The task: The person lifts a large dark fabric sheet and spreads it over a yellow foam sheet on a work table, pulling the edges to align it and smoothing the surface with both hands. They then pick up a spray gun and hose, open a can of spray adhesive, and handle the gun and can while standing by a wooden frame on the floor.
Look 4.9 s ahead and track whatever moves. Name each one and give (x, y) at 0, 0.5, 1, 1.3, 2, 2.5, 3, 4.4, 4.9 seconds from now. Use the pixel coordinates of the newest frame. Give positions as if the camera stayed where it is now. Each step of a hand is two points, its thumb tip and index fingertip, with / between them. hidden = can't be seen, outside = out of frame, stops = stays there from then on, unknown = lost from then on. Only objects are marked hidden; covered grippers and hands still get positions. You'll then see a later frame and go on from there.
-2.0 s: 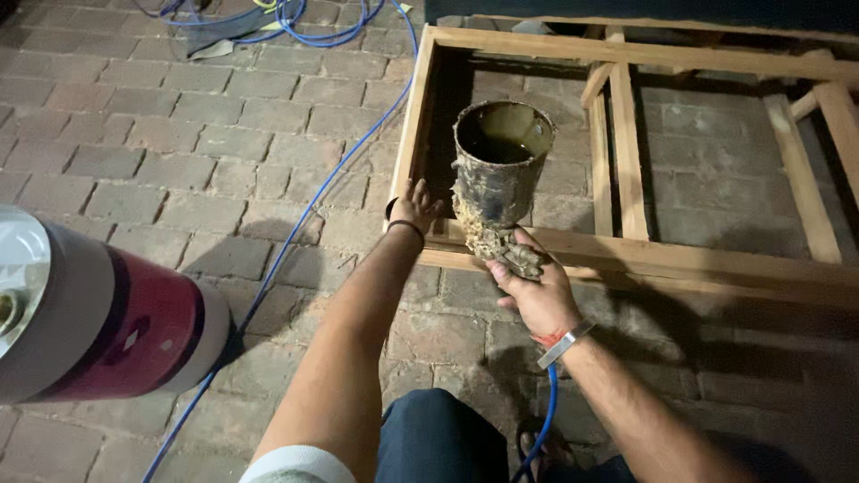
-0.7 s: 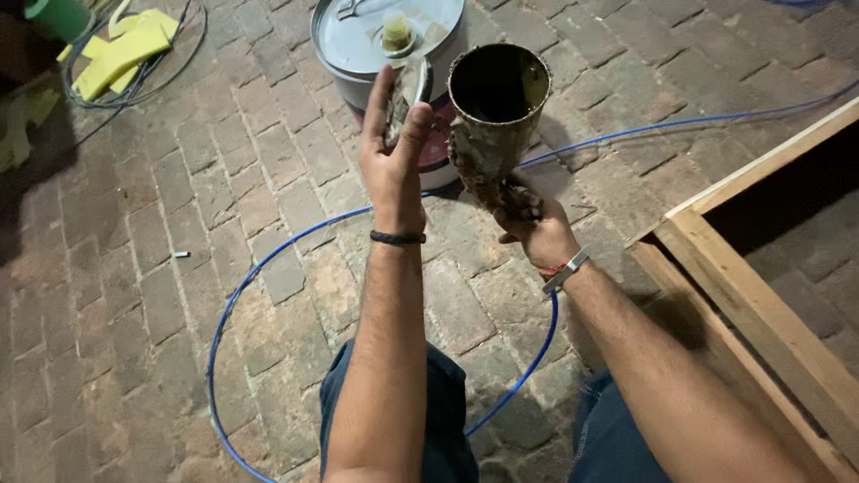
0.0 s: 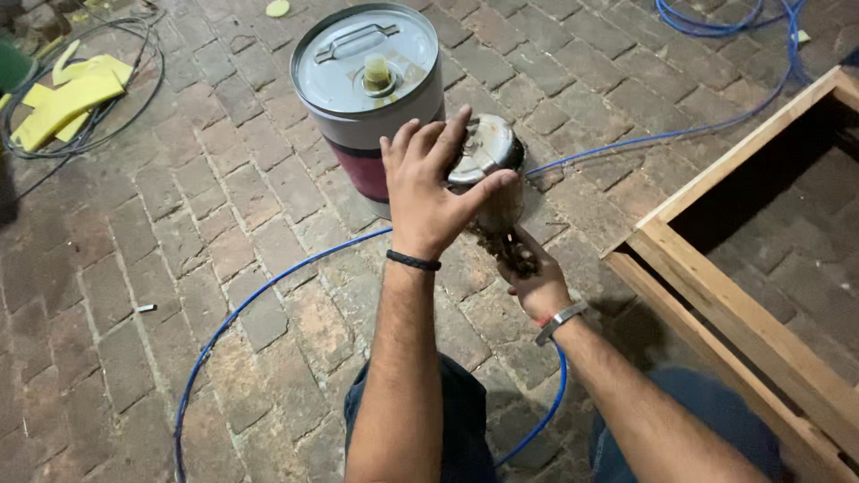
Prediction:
glue-crusted spray gun with metal cup: (497, 217) (476, 226) (476, 223) (465, 237) (444, 247) (444, 242) (444, 251) (450, 223) (429, 217)
round metal cup lid with clamp: (479, 148) (460, 154) (463, 159) (448, 172) (423, 193) (433, 178) (435, 196) (425, 176) (385, 191)
left hand: (508, 178)/(462, 108) (490, 182)/(446, 122) (472, 156)/(432, 98) (486, 153)/(473, 121) (415, 143)/(377, 113) (447, 204)/(404, 124) (412, 233)/(449, 139) (412, 190)/(400, 123) (415, 119)/(407, 150)
right hand: (499, 268)/(514, 227) (480, 265)/(481, 228) (484, 264)/(491, 231) (482, 277)/(486, 248) (467, 283)/(463, 251) (465, 278)/(462, 247) (472, 286)/(464, 251) (474, 260)/(469, 224) (452, 258)/(451, 222)

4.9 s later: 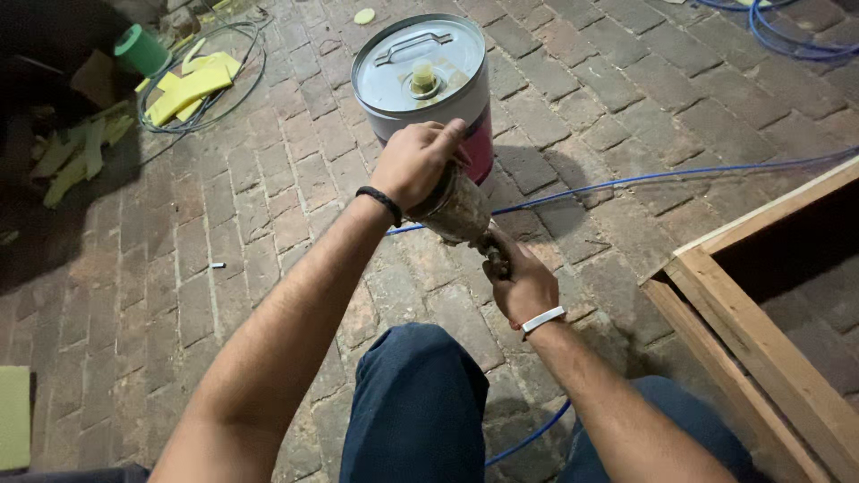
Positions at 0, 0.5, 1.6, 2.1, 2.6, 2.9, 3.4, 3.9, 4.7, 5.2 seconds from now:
glue-crusted spray gun with metal cup: (468, 221) (446, 242) (485, 225) (504, 206) (540, 193) (543, 194) (549, 192) (558, 183) (592, 181) outside
round metal cup lid with clamp: (427, 190) (403, 224) (471, 181) (505, 148) (554, 134) (558, 134) (564, 127) (579, 115) (648, 109) outside
blue air hose: (403, 229) (403, 229) (403, 229) (403, 229) (403, 229) (403, 229) (403, 229) (403, 229) (403, 229) (270, 297)
left hand: (461, 125)/(454, 154) (455, 150)/(453, 177) (485, 147)/(477, 115) (337, 165)/(415, 135) (356, 199)/(439, 158) (431, 201)/(452, 179) (441, 211)/(469, 193) (447, 206)/(483, 200) (510, 248)/(520, 241) outside
right hand: (486, 264)/(490, 228) (473, 279)/(472, 241) (496, 269)/(505, 234) (507, 259)/(512, 249) (526, 251)/(531, 237) (529, 250)/(535, 237) (534, 247)/(542, 232) (540, 239)/(545, 226) (566, 243)/(561, 237) (738, 260)/(761, 245)

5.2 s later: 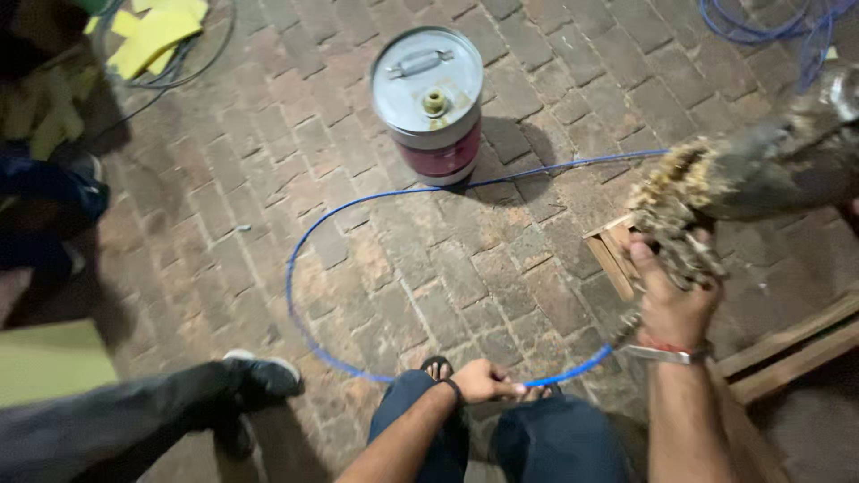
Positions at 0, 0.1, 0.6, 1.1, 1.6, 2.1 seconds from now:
glue-crusted spray gun with metal cup: (718, 188) (749, 196) (749, 168) (614, 119) outside outside
round metal cup lid with clamp: (844, 101) outside outside outside outside outside
blue air hose: (295, 255) (292, 273) (288, 374) (377, 352) (428, 195) outside
left hand: (524, 395)/(511, 399) (516, 414)/(500, 414) (418, 369)/(400, 369) (386, 302)/(391, 323) (446, 224)/(450, 216) (597, 53)/(591, 64)
right hand: (640, 246)/(655, 237) (666, 262)/(687, 250) (705, 254)/(697, 238) (625, 129)/(608, 140) (744, 59)/(742, 58) outside

